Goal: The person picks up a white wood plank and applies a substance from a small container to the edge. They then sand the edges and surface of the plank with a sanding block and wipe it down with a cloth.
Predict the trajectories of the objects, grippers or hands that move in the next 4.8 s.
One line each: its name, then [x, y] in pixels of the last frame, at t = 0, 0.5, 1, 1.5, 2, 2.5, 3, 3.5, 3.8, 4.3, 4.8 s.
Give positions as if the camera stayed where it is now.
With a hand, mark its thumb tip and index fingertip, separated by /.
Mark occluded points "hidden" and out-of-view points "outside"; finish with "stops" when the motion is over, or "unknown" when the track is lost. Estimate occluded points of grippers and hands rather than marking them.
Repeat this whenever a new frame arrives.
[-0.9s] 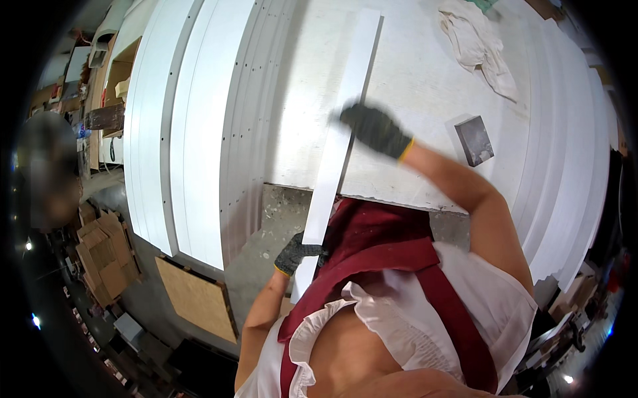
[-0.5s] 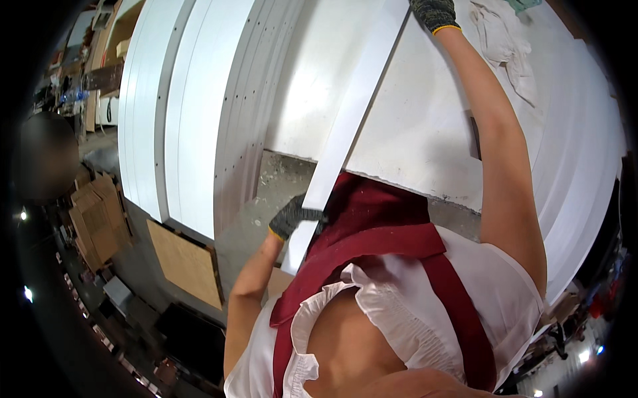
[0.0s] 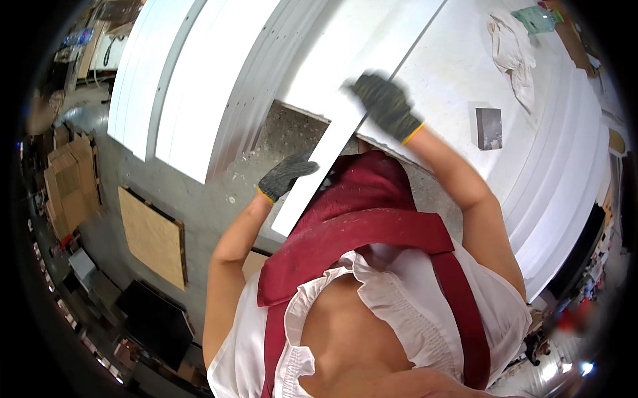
long white wood plank: [359, 101] [363, 107] [363, 103] [362, 93] [369, 103] [365, 103] [368, 104] [373, 101] [370, 102] [373, 97] [384, 73]
gray sanding block: [488, 128] [488, 128] [488, 128] [428, 138] [340, 157] [301, 161] [290, 192] [291, 200] [393, 69] [427, 40] [351, 109]
black and silver scraper blade: [347, 88] [317, 166] [304, 181] [426, 108] stops
left hand: [315, 168]/[327, 164] [298, 209]/[304, 199] [307, 169]/[319, 160] [319, 186]/[321, 165] [330, 195]/[324, 157] [327, 180]/[322, 161] [329, 183]/[325, 161] [332, 180]/[327, 158] [332, 177]/[325, 155] [319, 200]/[311, 169] [314, 200]/[316, 169]
right hand: [357, 92]/[347, 82] [328, 169]/[323, 158] [318, 186]/[312, 177] [465, 106]/[476, 91] [358, 155]/[359, 131] [320, 160]/[305, 151] [306, 186]/[292, 180] [311, 203]/[290, 186] [404, 62]/[403, 39] [422, 38]/[421, 24] [346, 132]/[332, 106]

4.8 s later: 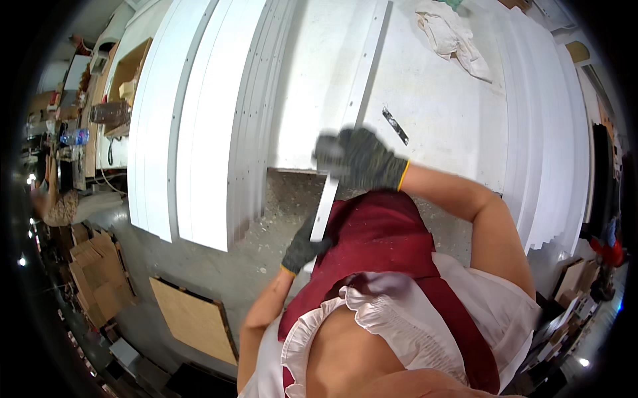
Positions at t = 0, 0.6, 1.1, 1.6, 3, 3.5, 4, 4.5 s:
long white wood plank: [352, 111] [350, 120] [345, 121] [345, 117] [335, 129] [332, 134] [335, 125] [334, 125]
gray sanding block: [329, 154] [352, 50] [345, 94] [337, 145] [339, 42] [333, 65] [374, 3] [372, 2]
left hand: [330, 244]/[324, 216] [326, 256]/[317, 235] [322, 256]/[314, 236] [328, 244]/[318, 225] [321, 252]/[322, 238] [322, 247]/[322, 232] [322, 252]/[320, 236] [323, 252]/[324, 234]
right hand: [335, 175]/[315, 157] [349, 69]/[338, 56] [371, 4]/outside [340, 170]/[323, 161] [336, 64]/[324, 46] [329, 89]/[321, 74] [367, 9]/[367, 2] [367, 11]/[367, 3]

